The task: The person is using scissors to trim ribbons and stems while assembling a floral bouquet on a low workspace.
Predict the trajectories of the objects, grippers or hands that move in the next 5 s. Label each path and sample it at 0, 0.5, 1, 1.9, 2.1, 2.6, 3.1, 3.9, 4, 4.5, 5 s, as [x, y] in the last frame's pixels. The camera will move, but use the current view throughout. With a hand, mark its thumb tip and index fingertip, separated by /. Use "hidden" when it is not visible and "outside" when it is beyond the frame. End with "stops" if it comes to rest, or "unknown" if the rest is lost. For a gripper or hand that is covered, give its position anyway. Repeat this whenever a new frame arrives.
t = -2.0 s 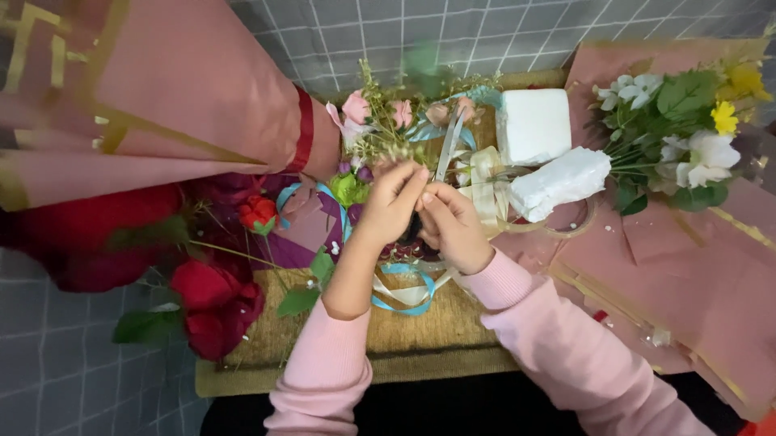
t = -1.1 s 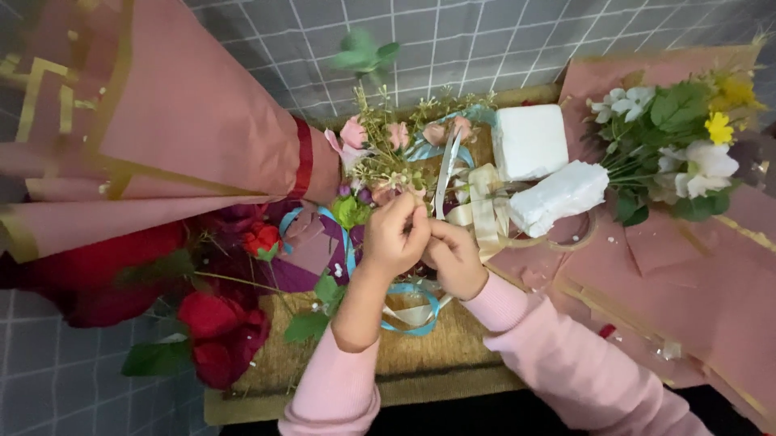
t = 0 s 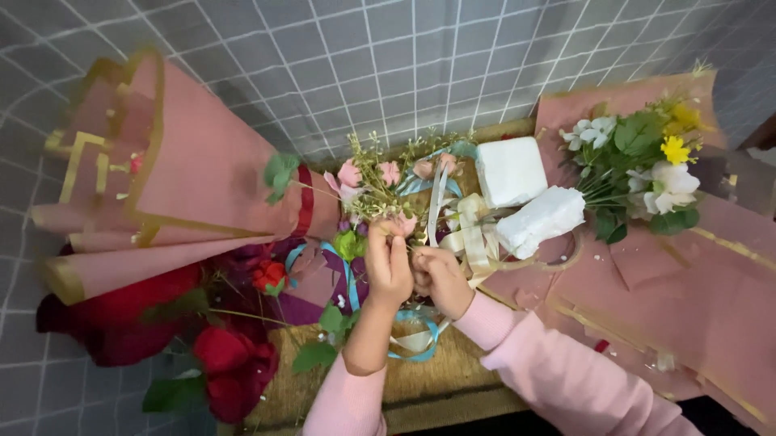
green leaf sprig on a thin stem: [281, 176] [278, 175] [303, 192] [301, 195] [298, 179] [276, 186] [312, 222] [339, 158] [310, 154] [354, 108] [295, 145]
left hand: [395, 234]/[404, 234] [399, 236]/[405, 231] [402, 235]/[404, 230] [401, 231]/[397, 226] [403, 232]/[398, 228] [398, 230]/[393, 229] [403, 231]/[393, 231] [406, 232]/[400, 231] [404, 232]/[398, 228] [425, 235]/[430, 230] [423, 230]/[427, 224]
right hand: [418, 259]/[419, 276] [418, 254]/[422, 282] [422, 246]/[414, 271] [417, 244]/[418, 260] [416, 247]/[417, 264] [412, 246]/[406, 263] [415, 239]/[409, 264] [411, 243]/[409, 266] [412, 243]/[410, 266] [429, 239]/[435, 261] [426, 233]/[433, 256]

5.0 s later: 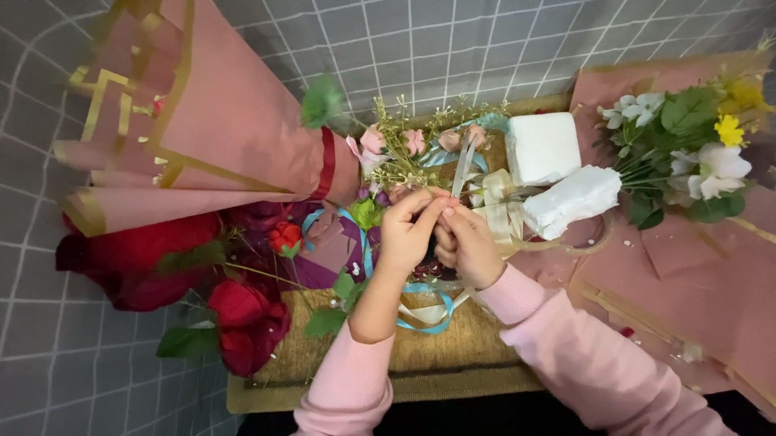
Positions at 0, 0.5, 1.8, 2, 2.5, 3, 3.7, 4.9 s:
green leaf sprig on a thin stem: [321, 103] [338, 122] [306, 125] [316, 116] [394, 68] [367, 87] [373, 89] [393, 82]
left hand: [447, 201]/[452, 195] [448, 200]/[452, 195] [431, 201]/[440, 200] [430, 202]/[441, 200] [441, 202]/[454, 195] [440, 201]/[450, 196] [450, 206]/[453, 201] [446, 204]/[452, 204]

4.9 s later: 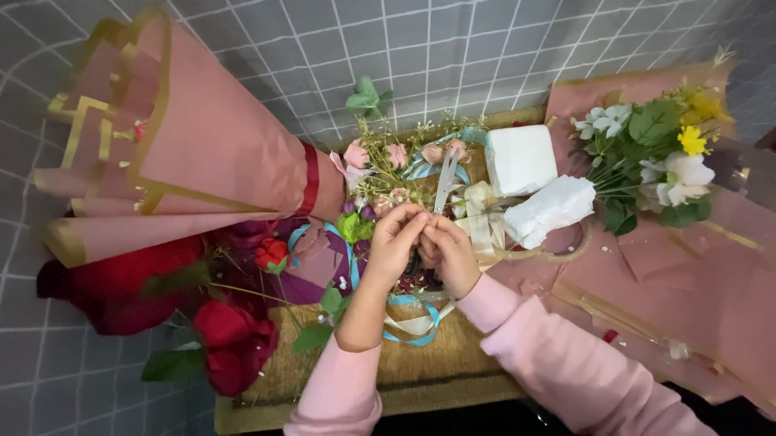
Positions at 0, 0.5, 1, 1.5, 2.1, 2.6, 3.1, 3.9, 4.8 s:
green leaf sprig on a thin stem: [367, 99] [367, 91] [284, 151] [291, 149] [272, 217] [261, 215] [267, 227] [262, 230] [273, 213]
left hand: [423, 215]/[430, 215] [426, 216]/[430, 213] [422, 214]/[426, 223] [423, 217]/[417, 236] [417, 213]/[422, 229] [422, 220]/[420, 248] [423, 219]/[426, 243] [418, 219]/[422, 243] [420, 221]/[419, 242]

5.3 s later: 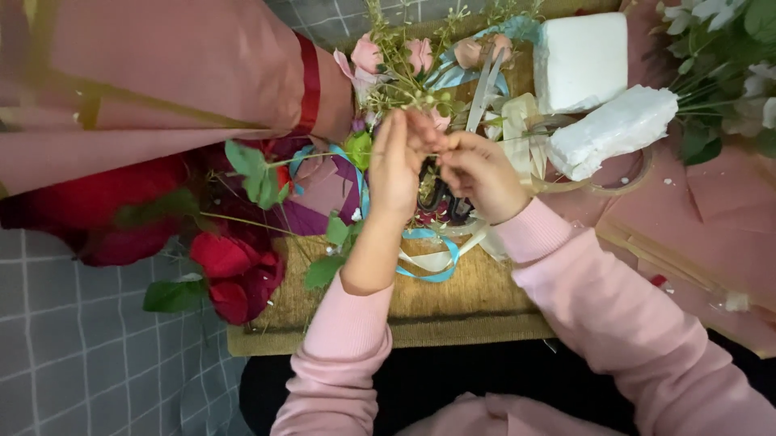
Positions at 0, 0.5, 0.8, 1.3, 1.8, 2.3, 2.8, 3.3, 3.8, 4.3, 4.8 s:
green leaf sprig on a thin stem: [258, 173] [267, 205] [297, 236] [275, 93] [306, 91] [416, 87] [328, 13] [309, 31] [355, 149] [331, 61] [271, 81]
left hand: [391, 113]/[423, 124] [437, 142]/[442, 173] [444, 148]/[441, 184] [450, 137]/[451, 163] [446, 144]/[445, 151] [451, 146]/[437, 167] [446, 141]/[442, 162] [447, 137]/[448, 162] [466, 149]/[462, 158] [451, 142]/[458, 154] [451, 140]/[460, 171]
right hand: [447, 152]/[444, 158] [452, 159]/[452, 159] [454, 157]/[448, 160] [458, 151]/[454, 153] [454, 149]/[445, 155] [451, 160]/[444, 169] [452, 159]/[440, 167] [455, 162]/[440, 170] [465, 157]/[442, 159] [457, 160]/[440, 166] [461, 156]/[453, 174]

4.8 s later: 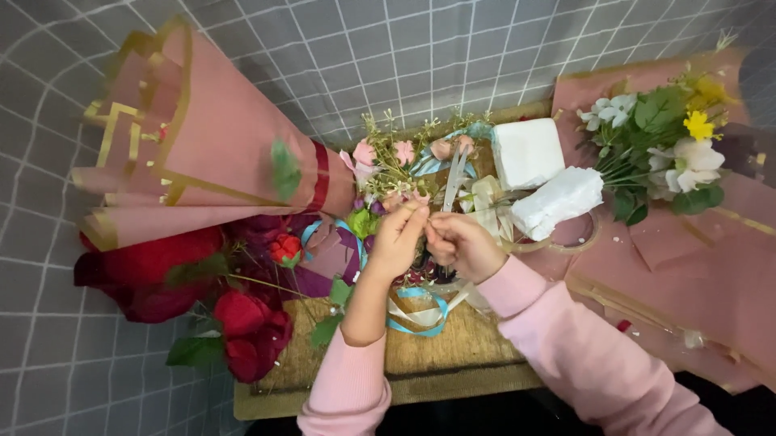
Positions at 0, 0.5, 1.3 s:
green leaf sprig on a thin stem: [284, 170] [370, 85] [375, 98]

